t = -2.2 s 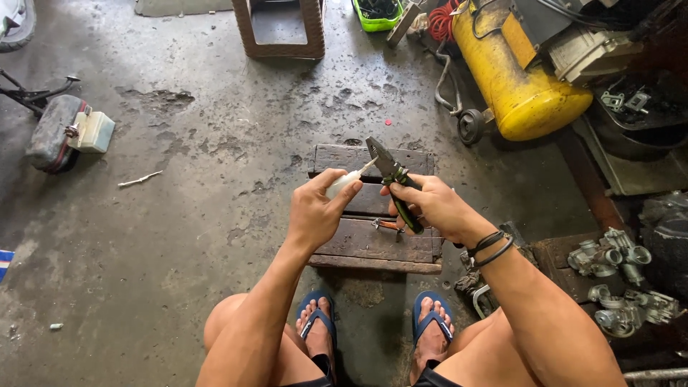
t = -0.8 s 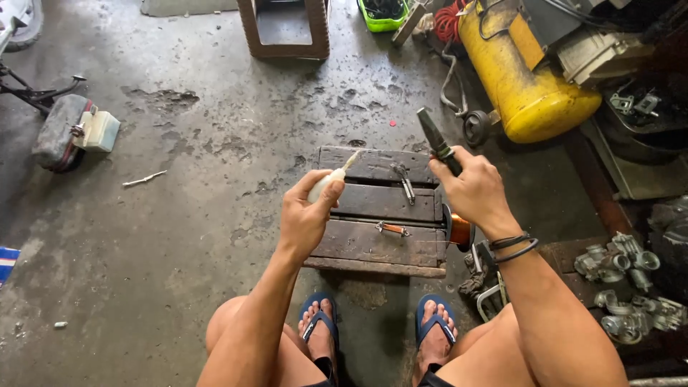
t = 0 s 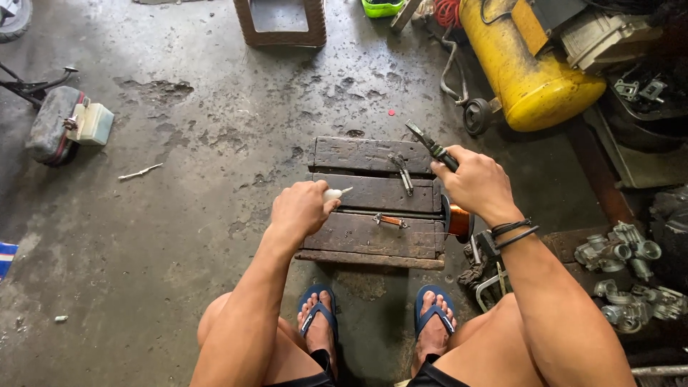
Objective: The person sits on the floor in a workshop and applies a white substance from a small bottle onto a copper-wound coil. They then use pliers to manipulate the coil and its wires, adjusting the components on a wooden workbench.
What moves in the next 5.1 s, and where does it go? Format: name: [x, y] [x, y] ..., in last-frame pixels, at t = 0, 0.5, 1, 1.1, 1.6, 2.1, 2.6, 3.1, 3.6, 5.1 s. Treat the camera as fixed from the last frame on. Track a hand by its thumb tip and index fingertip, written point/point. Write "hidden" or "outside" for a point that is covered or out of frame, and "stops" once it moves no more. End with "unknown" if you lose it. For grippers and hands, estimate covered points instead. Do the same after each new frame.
small white glue bottle: [329, 196] [327, 189] [327, 190] [328, 190] [326, 190] [323, 179] [323, 173] [323, 173] [324, 174] [338, 178]
green and black pliers: [437, 153] [434, 156] [431, 159] [428, 162] [412, 175] [401, 171] [398, 173] [399, 173] [405, 163] [404, 162]
left hand: [334, 204]/[325, 198] [334, 194]/[324, 192] [335, 194]/[324, 197] [336, 195]/[325, 198] [335, 194]/[325, 193] [335, 182]/[332, 176] [333, 170]/[334, 170] [334, 171]/[334, 171] [338, 172]/[337, 171] [343, 171]/[344, 172]
right hand: [441, 166]/[441, 158] [441, 172]/[441, 162] [439, 175]/[439, 164] [438, 176]/[437, 165] [423, 188]/[420, 176] [409, 184]/[408, 163] [399, 183]/[397, 164] [399, 184]/[397, 168] [406, 176]/[406, 165] [399, 175]/[395, 167]

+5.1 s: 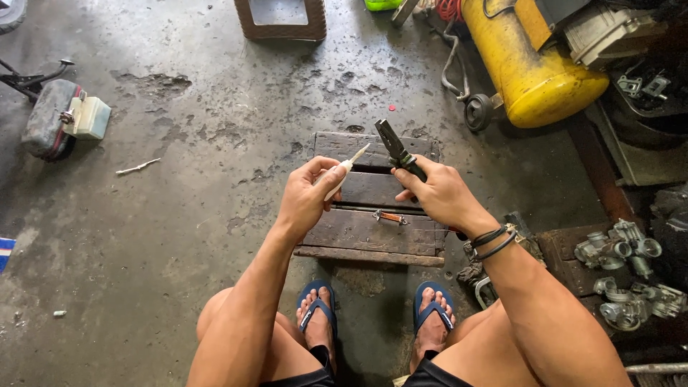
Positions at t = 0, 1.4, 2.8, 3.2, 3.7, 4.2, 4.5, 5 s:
small white glue bottle: [338, 175] [319, 177] [319, 169] [322, 170] [333, 180] [311, 168] stops
green and black pliers: [404, 159] [409, 163] [389, 177] [390, 175] [388, 177] [394, 174] stops
left hand: [342, 169]/[344, 169] [330, 181]/[320, 178] [331, 160]/[333, 165] [337, 163]/[336, 166] [352, 179]/[347, 176] [326, 159]/[326, 162] [312, 153]/[318, 164] [314, 152]/[318, 169]
right hand: [399, 172]/[395, 164] [412, 175]/[412, 161] [387, 195]/[377, 179] [388, 193]/[378, 178] [388, 194]/[377, 185] [398, 189]/[380, 180] [395, 185]/[390, 159] [391, 186]/[387, 161]

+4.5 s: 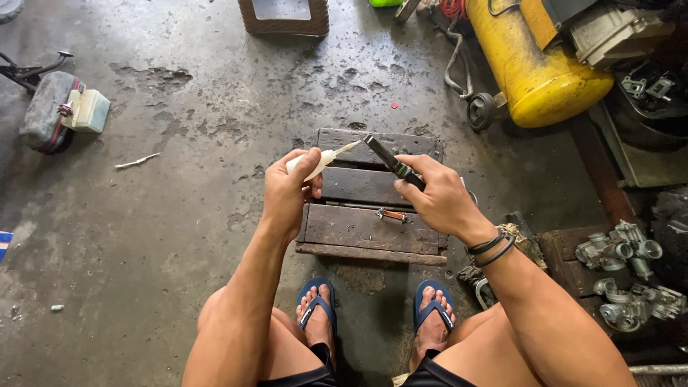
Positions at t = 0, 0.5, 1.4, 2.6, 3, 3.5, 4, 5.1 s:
small white glue bottle: [312, 162] [312, 164] [317, 166] [320, 166] [318, 166] [317, 167] [330, 179] [356, 182]
green and black pliers: [401, 170] [398, 170] [402, 168] [421, 156] [409, 152] [390, 155] [417, 147] [417, 150]
left hand: [317, 148]/[323, 160] [319, 148]/[322, 166] [322, 150]/[326, 166] [338, 160]/[332, 168] [330, 159]/[328, 161] [322, 167]/[320, 160] [333, 179]/[330, 179] [357, 177]/[353, 182]
right hand: [400, 182]/[395, 157] [396, 183]/[391, 158] [396, 178]/[399, 162] [421, 169]/[426, 158] [412, 168]/[416, 153] [395, 167]/[404, 156] [415, 161]/[433, 148] [366, 195]/[368, 178]

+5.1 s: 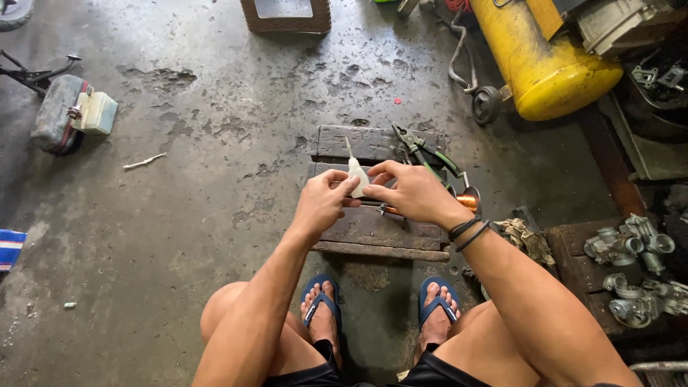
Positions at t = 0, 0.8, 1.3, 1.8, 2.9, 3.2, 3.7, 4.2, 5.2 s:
small white glue bottle: [357, 178] [426, 162] [435, 188] [433, 193] [449, 176] [461, 166] [462, 167] [455, 175] [445, 182]
bolt with copper-wound coil: [391, 211] [391, 211] [394, 210] [395, 211] [400, 189] [404, 187] [410, 192] stops
left hand: [357, 174]/[354, 178] [366, 213]/[366, 208] [373, 214]/[373, 210] [372, 216]/[374, 210] [380, 192]/[382, 191] [382, 191]/[387, 187] [386, 196]/[390, 192] [386, 200]/[390, 197] [385, 201]/[390, 198]
right hand: [366, 191]/[369, 175] [430, 170]/[430, 157] [443, 192]/[440, 179] [439, 202]/[433, 188] [454, 182]/[449, 171] [468, 171]/[463, 158] [470, 170]/[462, 156] [462, 174]/[454, 163] [452, 185]/[446, 173]

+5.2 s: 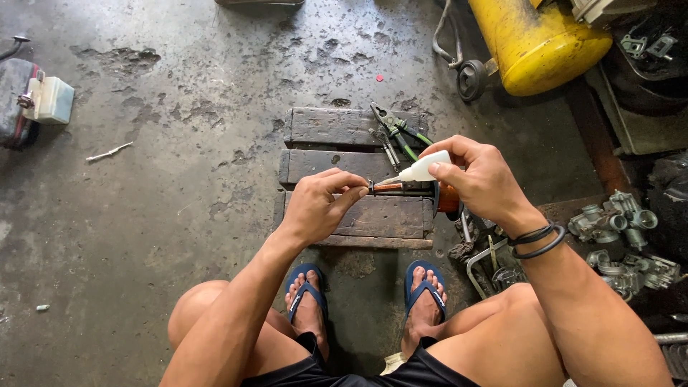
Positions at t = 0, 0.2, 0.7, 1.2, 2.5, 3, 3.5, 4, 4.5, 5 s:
small white glue bottle: [426, 168] [428, 166] [431, 164] [426, 168] [429, 166] [432, 143] [364, 167] stops
bolt with copper-wound coil: [387, 187] [387, 187] [387, 190] [388, 191] [384, 191] [366, 177] [320, 168] [327, 165] [361, 177] [380, 205]
left hand: [362, 190]/[368, 188] [362, 190]/[368, 188] [362, 190]/[368, 187] [361, 191]/[369, 186] [360, 190]/[362, 184] [343, 178]/[344, 172] [292, 174]/[294, 169] [299, 170]/[300, 167] [332, 180]/[334, 176] [354, 199]/[355, 195]
right hand: [433, 171]/[426, 158] [433, 168]/[426, 155] [436, 164]/[427, 151] [434, 171]/[426, 159] [434, 166]/[426, 154] [443, 146]/[440, 132] [366, 177]/[368, 158] [406, 146]/[412, 139] [351, 244]/[347, 220] [405, 191]/[397, 192]

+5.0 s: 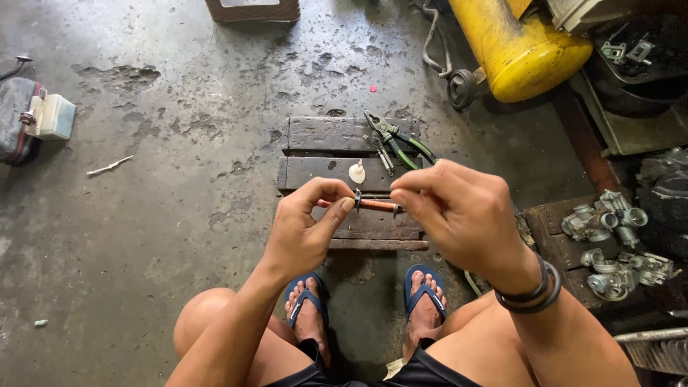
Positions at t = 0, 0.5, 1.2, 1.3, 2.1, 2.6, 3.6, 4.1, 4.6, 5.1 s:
bolt with copper-wound coil: [376, 204] [389, 225] [400, 227] [392, 210] [375, 165] [384, 172] [394, 210] [403, 221] [413, 234] [414, 219]
left hand: [351, 199]/[353, 195] [362, 218]/[364, 212] [365, 223]/[369, 216] [359, 209]/[363, 203] [346, 167]/[348, 163] [355, 171]/[355, 171] [373, 210]/[373, 208] [380, 222]/[378, 219] [386, 233]/[380, 230] [382, 218]/[379, 217]
right hand: [399, 187]/[391, 189] [412, 166]/[410, 166] [407, 167]/[405, 164] [396, 175]/[395, 174] [375, 213]/[367, 211] [388, 217]/[381, 220] [394, 196]/[405, 198] [398, 191]/[407, 193] [402, 195]/[405, 194] [397, 194]/[392, 196]

